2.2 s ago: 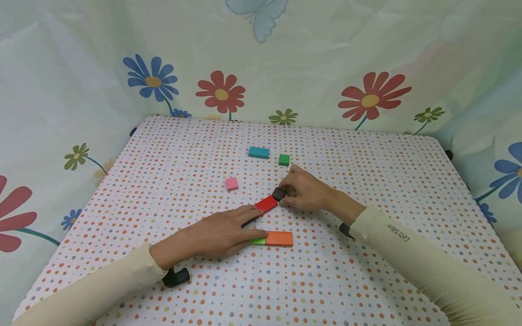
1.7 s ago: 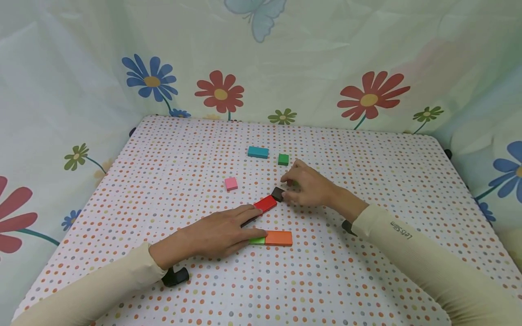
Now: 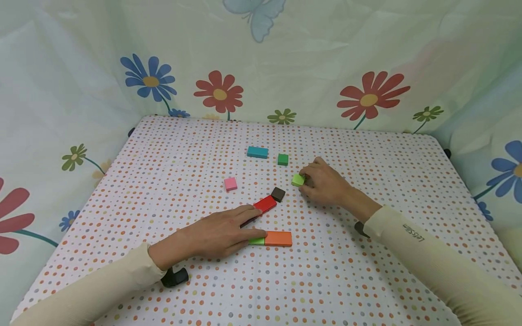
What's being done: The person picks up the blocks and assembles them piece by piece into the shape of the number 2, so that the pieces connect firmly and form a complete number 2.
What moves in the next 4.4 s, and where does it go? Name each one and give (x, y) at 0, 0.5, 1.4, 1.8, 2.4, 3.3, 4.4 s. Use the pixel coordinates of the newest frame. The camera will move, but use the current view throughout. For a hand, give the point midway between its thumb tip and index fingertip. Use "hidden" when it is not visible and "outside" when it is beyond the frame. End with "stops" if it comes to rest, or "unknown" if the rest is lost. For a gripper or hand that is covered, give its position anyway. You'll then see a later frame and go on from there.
small light green square block: (299, 180) (292, 179) (282, 181) stops
right hand: (312, 182) (306, 179) (294, 182) (295, 184) (292, 179) (245, 181) (257, 175)

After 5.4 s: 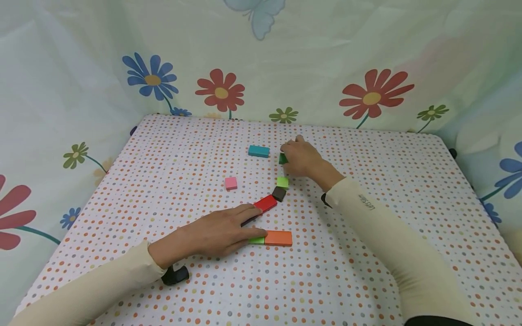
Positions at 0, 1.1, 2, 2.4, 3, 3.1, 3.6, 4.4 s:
small dark green square block: (283, 158) (281, 168) (281, 171) stops
right hand: (296, 158) (295, 168) (295, 171) (295, 171) (296, 170) (297, 168) (283, 151) (277, 151)

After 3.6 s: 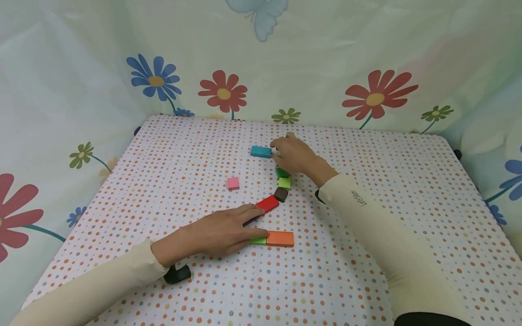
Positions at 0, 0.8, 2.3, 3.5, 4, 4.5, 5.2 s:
teal rectangular block: (261, 151) (260, 152) (264, 167) stops
left hand: (272, 239) (272, 238) (271, 239) (271, 237) (270, 236) (271, 228) (255, 191)
right hand: (285, 152) (279, 152) (284, 167) (284, 170) (284, 170) (283, 167) (282, 180)

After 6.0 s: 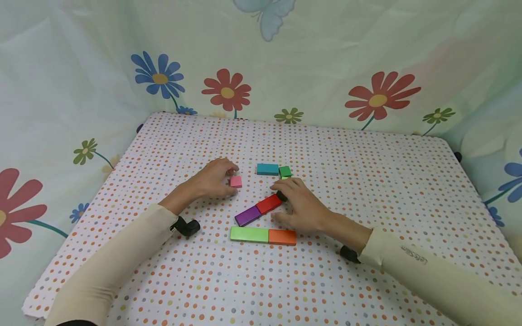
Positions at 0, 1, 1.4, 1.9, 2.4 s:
small pink square block: (236, 181) (240, 176) (245, 172) (250, 169) (251, 168)
left hand: (249, 181) (251, 180) (257, 175) (260, 172) (262, 170)

